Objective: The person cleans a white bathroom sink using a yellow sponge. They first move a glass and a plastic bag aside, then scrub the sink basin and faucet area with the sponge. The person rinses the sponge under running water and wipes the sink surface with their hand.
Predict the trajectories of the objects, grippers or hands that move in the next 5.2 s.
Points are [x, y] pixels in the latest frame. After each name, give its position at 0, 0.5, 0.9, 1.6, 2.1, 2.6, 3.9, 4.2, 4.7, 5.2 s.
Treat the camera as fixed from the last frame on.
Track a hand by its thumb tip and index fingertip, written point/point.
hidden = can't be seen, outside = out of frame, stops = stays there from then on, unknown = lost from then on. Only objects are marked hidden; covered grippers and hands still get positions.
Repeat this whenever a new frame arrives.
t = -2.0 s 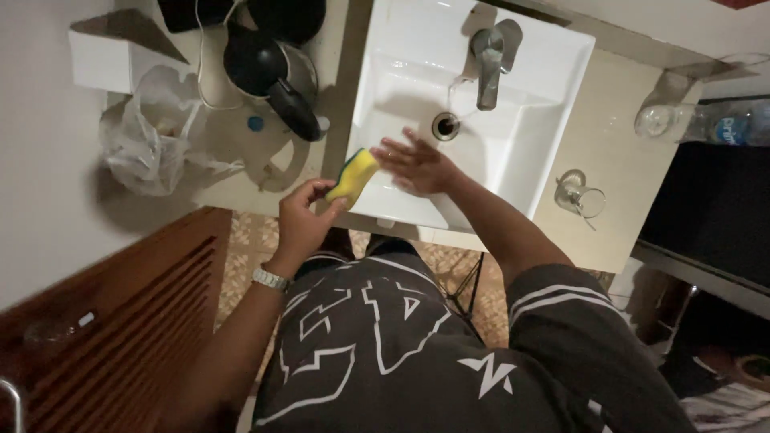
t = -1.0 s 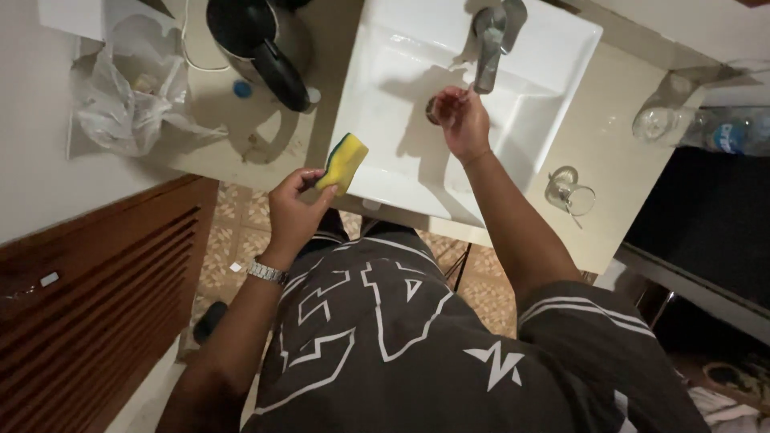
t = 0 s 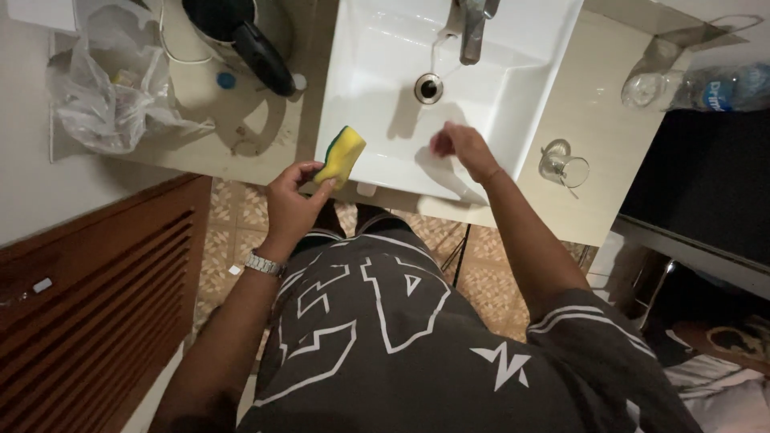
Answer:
yellow and green sponge: [342, 156] [343, 156] [336, 157] [346, 155] [341, 157] [341, 156] [479, 160] [493, 190] [484, 192] [478, 190]
left hand: [331, 180]/[321, 166] [332, 180]/[323, 166] [328, 181]/[318, 166] [333, 180]/[323, 165] [332, 181]/[322, 167] [332, 178]/[321, 162] [458, 66]/[460, 74] [437, 73]/[453, 80] [434, 78]/[450, 77] [530, 99]/[524, 74]
right hand: [447, 125]/[435, 145] [444, 67]/[430, 75] [455, 100]/[446, 113] [446, 125]/[441, 145] [459, 74]/[436, 80] [457, 155]/[462, 173] [487, 158]/[487, 149] [483, 197]/[500, 178] [475, 205]/[496, 187] [469, 203]/[489, 185]

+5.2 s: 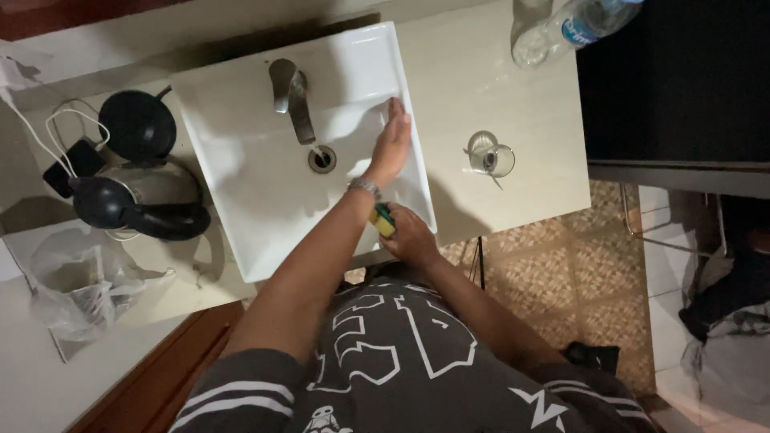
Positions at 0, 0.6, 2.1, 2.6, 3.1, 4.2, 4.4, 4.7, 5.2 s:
left hand: [400, 119]/[391, 101] [387, 150]/[382, 108] [273, 115]/[246, 85] [269, 126]/[208, 91] [274, 153]/[244, 100] [311, 162]/[313, 161] [386, 158]/[382, 136] [389, 66]/[341, 44] [401, 80]/[357, 61]
right hand: [382, 235]/[389, 212] [381, 235]/[390, 211] [388, 227]/[398, 209] [389, 226]/[397, 205] [388, 226]/[396, 207] [385, 222]/[393, 203] [387, 220]/[395, 201] [390, 225]/[398, 205] [393, 231]/[400, 208]

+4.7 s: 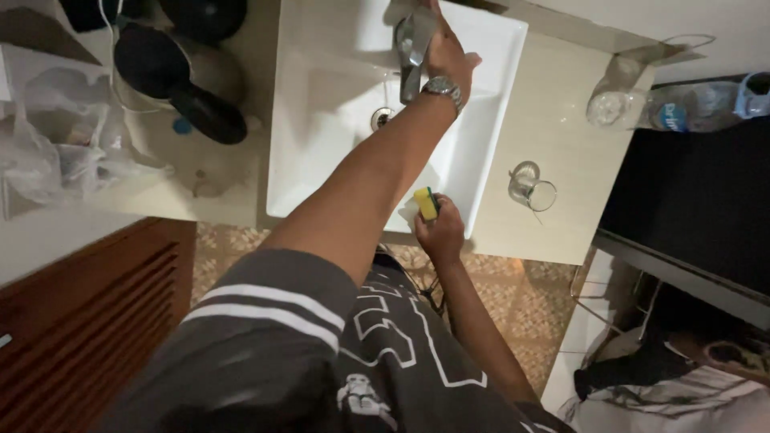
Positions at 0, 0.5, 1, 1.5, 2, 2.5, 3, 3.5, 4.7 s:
yellow and green sponge: [427, 203] [433, 207] [434, 206] [432, 205] [429, 206] [438, 212] [436, 210] [425, 209] outside
chrome faucet lever: [417, 32] [417, 32] [417, 32] [417, 32] [417, 32] [417, 32] [417, 32] [426, 25] [333, 62]
left hand: [477, 56]/[444, 11] [494, 78]/[459, 38] [519, 89]/[518, 50] [386, 99]/[401, 104] [389, 83]/[400, 76] [448, 91]/[423, 78] [466, 102]/[447, 88] [439, 25]/outside [255, 209]/[261, 190]
right hand: [420, 213]/[437, 197] [421, 220]/[438, 201] [423, 220]/[438, 200] [421, 219]/[436, 200] [419, 219]/[436, 201] [422, 219]/[437, 202] [424, 220]/[438, 203] [415, 218]/[430, 200] [364, 153]/[364, 138]

